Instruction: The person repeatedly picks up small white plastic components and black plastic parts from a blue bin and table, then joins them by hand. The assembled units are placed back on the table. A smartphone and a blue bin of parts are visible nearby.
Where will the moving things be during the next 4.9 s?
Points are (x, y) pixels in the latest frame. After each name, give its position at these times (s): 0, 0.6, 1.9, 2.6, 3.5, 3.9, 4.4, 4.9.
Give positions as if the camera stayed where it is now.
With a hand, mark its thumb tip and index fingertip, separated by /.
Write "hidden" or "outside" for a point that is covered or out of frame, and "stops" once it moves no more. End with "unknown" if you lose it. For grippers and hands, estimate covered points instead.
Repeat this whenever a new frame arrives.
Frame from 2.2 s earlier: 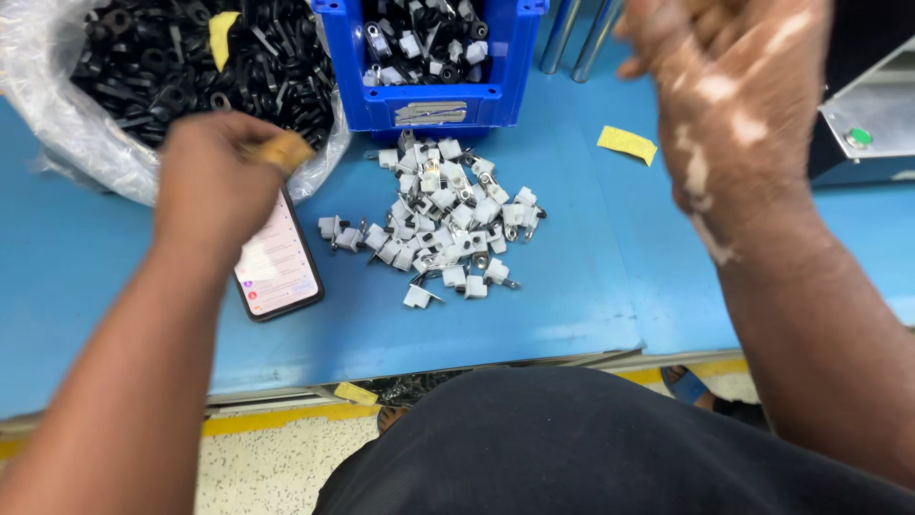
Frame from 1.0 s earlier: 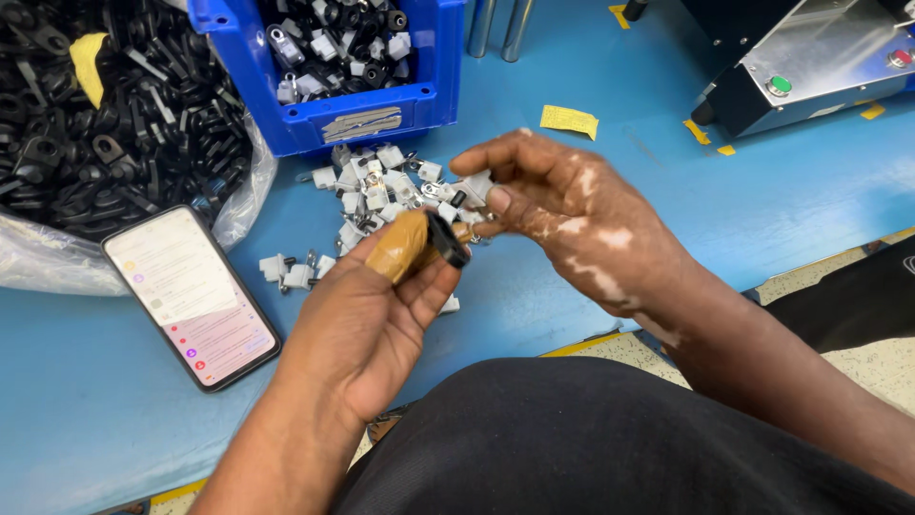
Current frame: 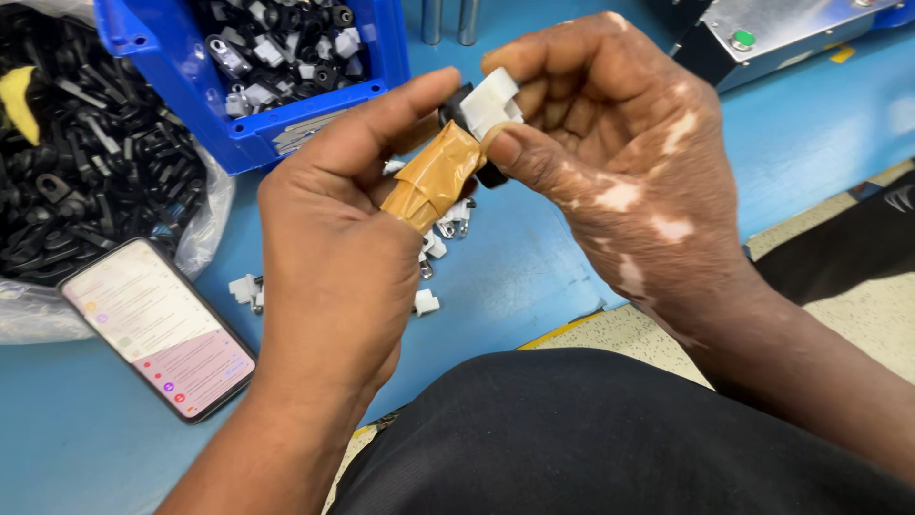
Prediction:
white plastic switch with metal tab: (490, 104) (628, 118) outside (825, 88) (529, 359) hidden hidden hidden
black oval plastic cover: (472, 136) (569, 150) outside (728, 68) (546, 362) hidden hidden hidden
black oval plastic cover: hidden hidden hidden hidden hidden hidden (219, 162) (533, 195)
left hand: (451, 167)/(448, 69) (549, 142)/(540, 90) outside (659, 78)/(649, 48) (393, 314)/(387, 282) (166, 156)/(161, 111) (193, 126)/(159, 113) (501, 211)/(516, 165)
right hand: (491, 140)/(498, 72) (603, 164)/(643, 92) (863, 20)/outside (702, 163)/(751, 65) (535, 326)/(510, 300) (466, 167)/(472, 145) (483, 265)/(484, 250) (573, 170)/(559, 116)

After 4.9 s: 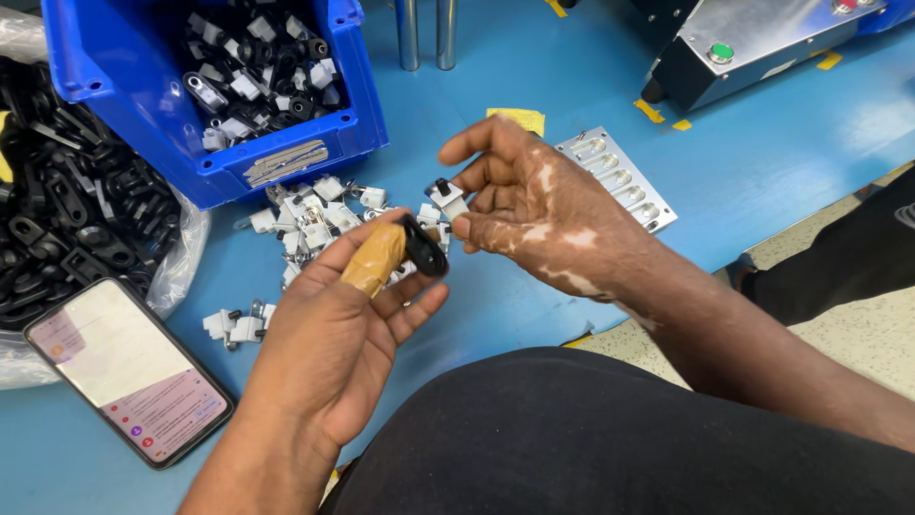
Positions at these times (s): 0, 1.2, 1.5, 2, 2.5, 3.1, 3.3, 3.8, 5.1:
white plastic switch with metal tab: (448, 199) (306, 136) (291, 125) (343, 88) (400, 56) (391, 104) (367, 103) (368, 140) (253, 94)
black oval plastic cover: (423, 246) (294, 172) (287, 160) (332, 135) (354, 74) (345, 67) (349, 77) (358, 101) (274, 90)
left hand: (389, 264)/(406, 217) (303, 201)/(262, 126) (269, 165)/(245, 113) (318, 101)/(297, 55) (299, 106)/(280, 72) (331, 76)/(299, 11) (326, 77)/(293, 19) (336, 104)/(315, 60) (210, 272)/(216, 241)
right hand: (445, 225)/(439, 169) (314, 161)/(316, 127) (294, 168)/(306, 90) (327, 116)/(357, 38) (362, 110)/(375, 55) (345, 109)/(366, 54) (343, 145)/(366, 71) (331, 194)/(388, 109) (296, 165)/(305, 97)

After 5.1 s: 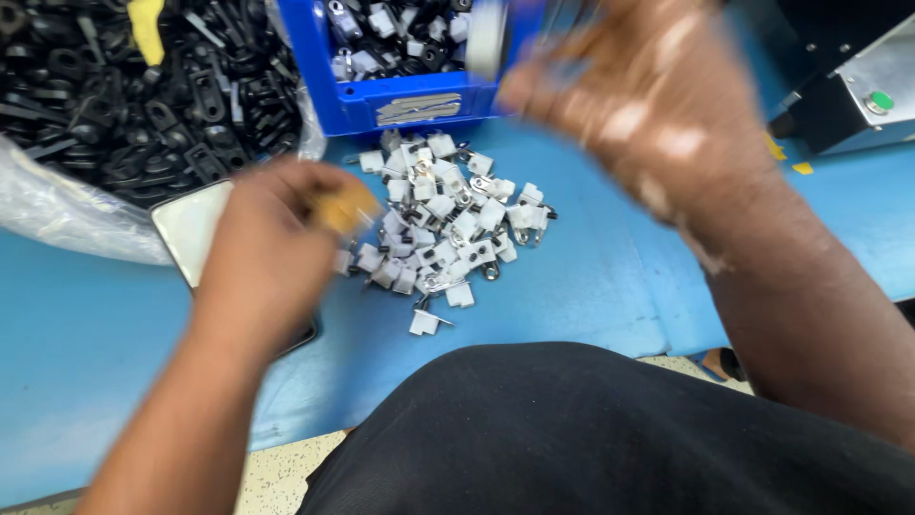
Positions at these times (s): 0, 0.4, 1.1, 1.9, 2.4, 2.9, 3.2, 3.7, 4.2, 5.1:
white plastic switch with metal tab: hidden hidden (488, 162) (524, 91) (566, 30) (608, 2) (608, 12) outside outside (639, 111)
black oval plastic cover: hidden hidden (469, 214) (476, 139) (551, 111) (561, 42) (559, 72) (633, 32) (645, 6) (626, 75)
left hand: (339, 214)/(350, 184) (197, 110)/(196, 82) (453, 190)/(465, 154) (434, 114)/(470, 121) (508, 94)/(501, 45) (498, 67)/(503, 4) (563, 6)/outside (574, 8)/outside (564, 10)/outside (604, 65)/outside
right hand: (506, 126)/(527, 55) (473, 270)/(469, 239) (473, 180)/(476, 158) (527, 123)/(531, 73) (564, 57)/(555, 0) (603, 43)/outside (617, 59)/outside (655, 57)/outside (663, 16)/outside (575, 167)/(674, 70)

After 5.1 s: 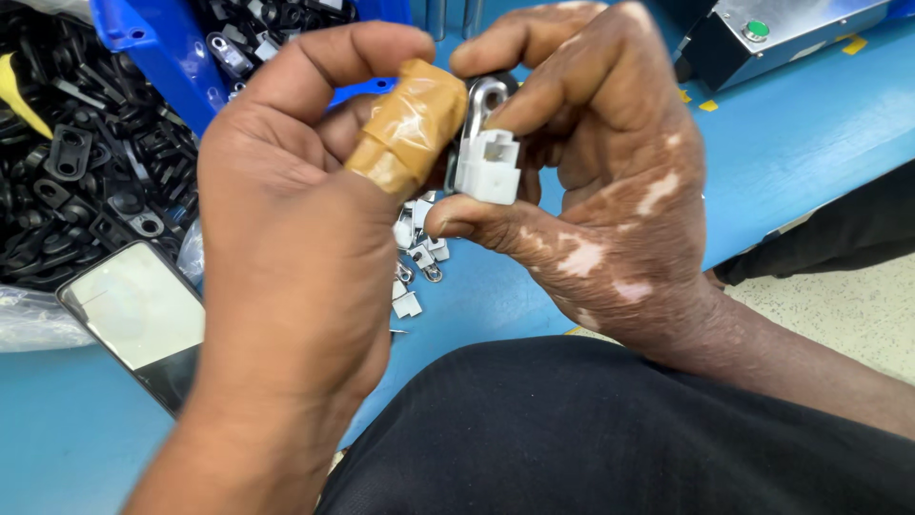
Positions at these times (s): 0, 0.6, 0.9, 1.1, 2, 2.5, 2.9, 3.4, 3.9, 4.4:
white plastic switch with metal tab: (488, 160) (472, 166) (452, 178) (449, 258) hidden hidden hidden hidden hidden hidden
black oval plastic cover: (469, 126) (450, 143) (427, 159) hidden hidden hidden hidden hidden hidden hidden
white plastic switch with metal tab: hidden hidden hidden hidden (416, 283) (489, 175) (537, 159) (558, 165) (551, 166) (582, 129)
black oval plastic cover: hidden hidden hidden hidden (313, 216) (441, 211) (476, 224) (503, 222) (488, 177) (570, 176)
left hand: (444, 121)/(419, 46) (379, 145)/(411, 111) (335, 154)/(403, 151) (332, 242)/(326, 225) (287, 264)/(282, 187) (402, 198)/(432, 182) (440, 213)/(467, 191) (468, 215)/(498, 188) (470, 194)/(501, 183) (545, 139)/(558, 105)
right hand: (437, 227)/(514, 114) (433, 242)/(497, 121) (395, 261)/(439, 139) (429, 263)/(417, 187) (415, 304)/(408, 279) (488, 200)/(474, 166) (538, 177)/(526, 145) (556, 186)/(546, 146) (558, 192)/(555, 144) (586, 159)/(577, 107)

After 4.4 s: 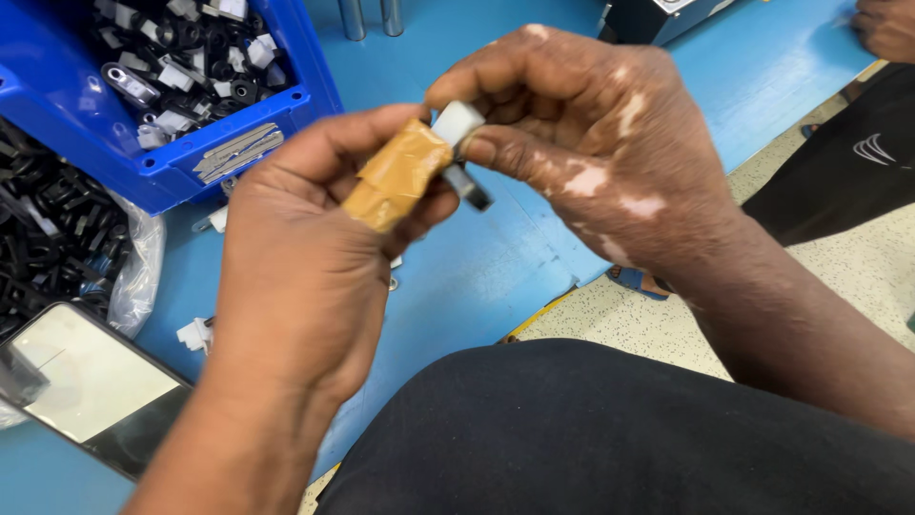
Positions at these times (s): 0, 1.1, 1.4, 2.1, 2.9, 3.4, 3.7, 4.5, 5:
white plastic switch with metal tab: (456, 126) (558, 54) outside outside (748, 6) outside (527, 86) (233, 273) (175, 304)
black oval plastic cover: (459, 175) (523, 91) (596, 46) outside outside outside (513, 62) (213, 234) (168, 271)
left hand: (424, 141)/(432, 104) (472, 104)/(466, 60) (549, 45)/(518, 24) (653, 3)/outside (662, 24)/outside (611, 12)/outside (416, 100)/(439, 72) (208, 288)/(166, 214) (190, 336)/(159, 248)
right hand: (466, 156)/(448, 104) (540, 88)/(583, 15) (631, 37)/outside (703, 11)/outside (706, 89)/outside (665, 50)/outside (511, 166)/outside (209, 374)/(229, 172) (119, 392)/(114, 247)

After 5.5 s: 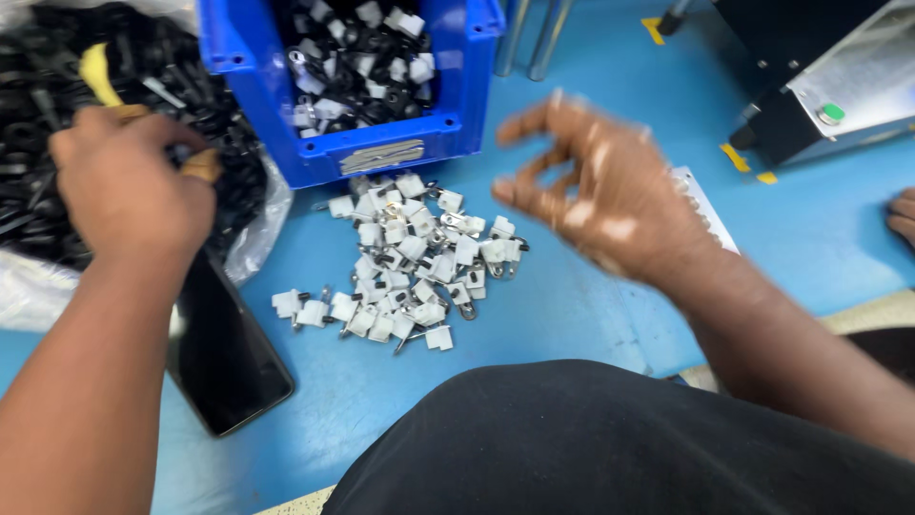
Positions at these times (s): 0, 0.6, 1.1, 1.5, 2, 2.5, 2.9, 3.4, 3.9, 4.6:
white plastic switch with metal tab: hidden (529, 259) (566, 219) (624, 161) (649, 156) (742, 55) (794, 49) (861, 21) (854, 50) (762, 91)
black oval plastic cover: hidden (182, 160) (433, 199) (559, 207) (572, 174) (707, 95) (716, 81) (794, 38) (787, 69) (740, 35)
left hand: (215, 174)/(199, 152) (168, 166)/(183, 151) (416, 175)/(406, 154) (542, 202)/(556, 162) (563, 152)/(585, 159) (690, 118)/(698, 21) (613, 146)/(635, 73) (746, 61)/outside (748, 49)/outside (690, 61)/outside
right hand: (503, 195)/(512, 151) (522, 285)/(517, 252) (560, 230)/(555, 207) (628, 188)/(614, 150) (659, 176)/(652, 140) (740, 96)/(735, 40) (773, 103)/(817, 33) (817, 84)/outside (819, 69)/(850, 27) (733, 87)/(766, 42)

